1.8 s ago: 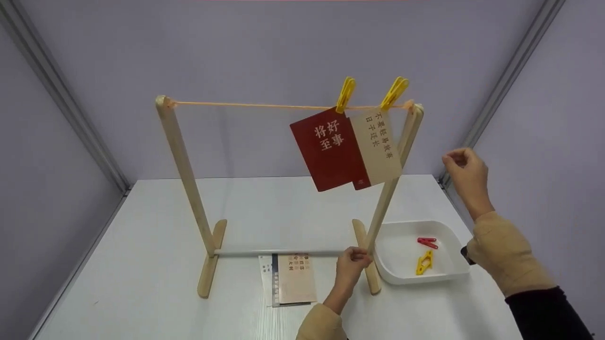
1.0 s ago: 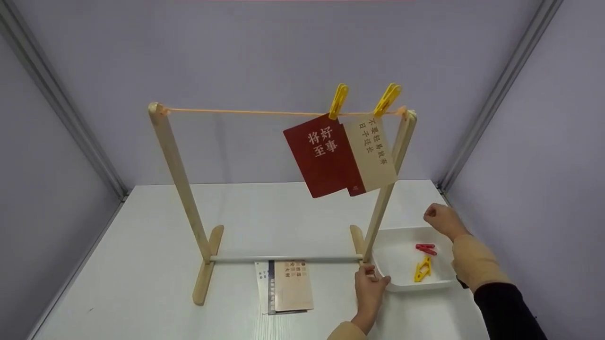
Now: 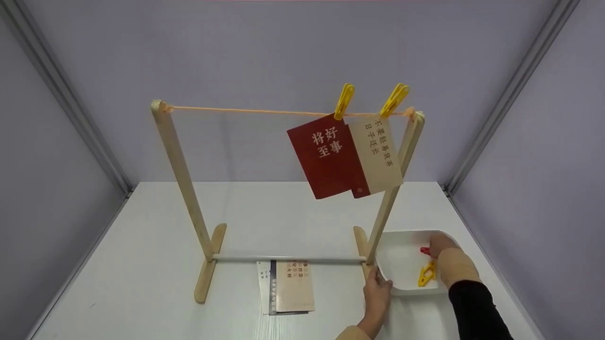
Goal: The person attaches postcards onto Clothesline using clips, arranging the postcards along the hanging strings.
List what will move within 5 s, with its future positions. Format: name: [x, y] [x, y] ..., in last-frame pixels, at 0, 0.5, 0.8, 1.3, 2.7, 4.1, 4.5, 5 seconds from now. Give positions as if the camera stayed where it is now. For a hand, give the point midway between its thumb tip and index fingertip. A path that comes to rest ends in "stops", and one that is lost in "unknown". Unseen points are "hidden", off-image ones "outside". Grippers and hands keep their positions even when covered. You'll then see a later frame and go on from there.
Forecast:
red clothespin: [426, 250] [427, 250] [429, 244] [423, 247] [407, 266] [358, 278] [360, 279] [364, 270]
beige postcard with red characters: [295, 286] [295, 286] [295, 286] [295, 286] [295, 286] [294, 286] [290, 298] [288, 282]
left hand: [384, 274] [384, 274] [385, 273] [385, 274] [380, 274] [278, 285] [272, 300] [276, 290]
right hand: [431, 249] [429, 250] [436, 251] [427, 250] [414, 265] [365, 274] [366, 272] [371, 264]

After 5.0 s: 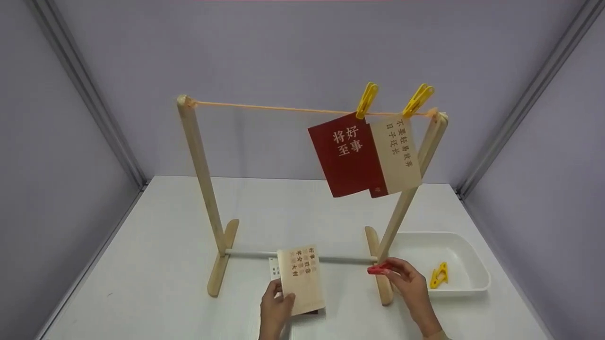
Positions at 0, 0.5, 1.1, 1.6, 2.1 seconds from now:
red clothespin: [378, 270] [390, 249] [393, 209] [384, 150] [333, 94]
beige postcard with red characters: [301, 280] [299, 240] [309, 186] [300, 166] [299, 154]
left hand: [289, 286] [287, 249] [296, 199] [287, 180] [287, 168]
right hand: [384, 264] [398, 244] [401, 206] [393, 144] [336, 75]

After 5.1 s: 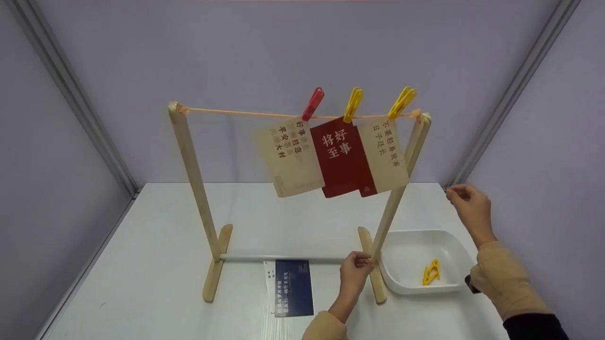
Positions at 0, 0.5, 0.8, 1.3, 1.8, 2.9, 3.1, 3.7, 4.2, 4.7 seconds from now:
yellow clothespin: [435, 269] [435, 269] [435, 266] [434, 262] [436, 260] [445, 252] [444, 253] [441, 250] [438, 239] [434, 218]
left hand: [370, 262] [389, 266] [386, 266] [387, 267] [387, 267] [387, 267] [387, 267] [388, 266] [365, 259] [325, 259]
right hand: [448, 190] [439, 245] [432, 264] [430, 267] [437, 269] [446, 251] [445, 251] [441, 247] [439, 236] [436, 215]

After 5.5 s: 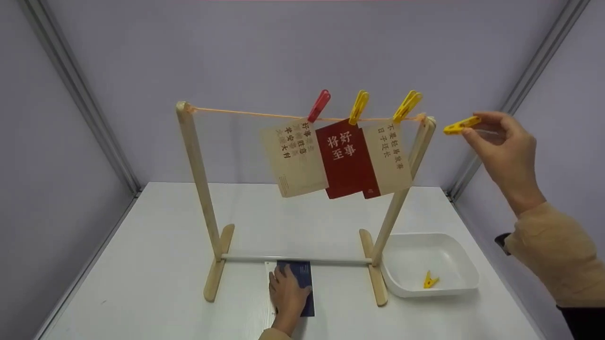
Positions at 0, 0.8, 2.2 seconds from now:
yellow clothespin: [462, 126] [395, 78] [344, 77]
dark blue postcard: [298, 286] [296, 287] [248, 230]
left hand: [297, 277] [294, 275] [223, 233]
right hand: [468, 124] [400, 75] [345, 71]

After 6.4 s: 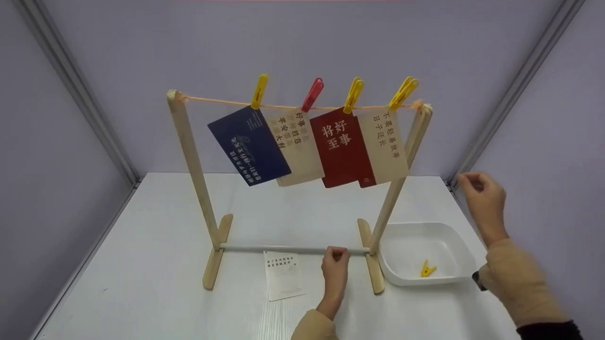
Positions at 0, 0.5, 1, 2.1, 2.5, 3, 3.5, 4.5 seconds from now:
yellow clothespin: [427, 270] [427, 270] [427, 269] [428, 258] [424, 257] [424, 245] [416, 246] [414, 246]
left hand: [346, 252] [385, 258] [387, 261] [386, 260] [387, 260] [387, 261] [387, 262] [289, 266]
right hand: [461, 177] [434, 248] [427, 263] [426, 261] [422, 259] [418, 245] [410, 244] [411, 244]

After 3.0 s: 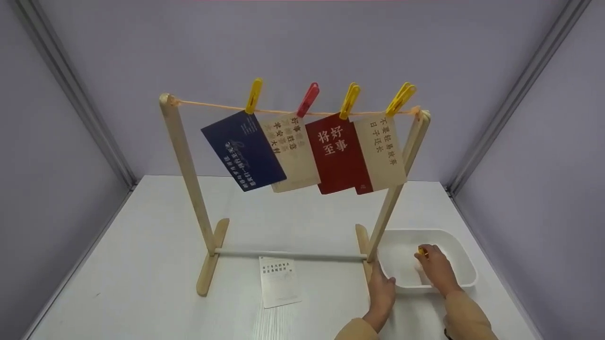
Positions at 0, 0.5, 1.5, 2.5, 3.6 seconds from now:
yellow clothespin: [423, 252] [414, 254] [412, 254] [411, 263] [383, 238]
white postcard with dark text: [280, 282] [280, 282] [278, 278] [262, 282] [233, 236]
left hand: [384, 268] [384, 270] [284, 272] [246, 291] [216, 246]
right hand: [417, 252] [408, 251] [409, 251] [409, 254] [382, 233]

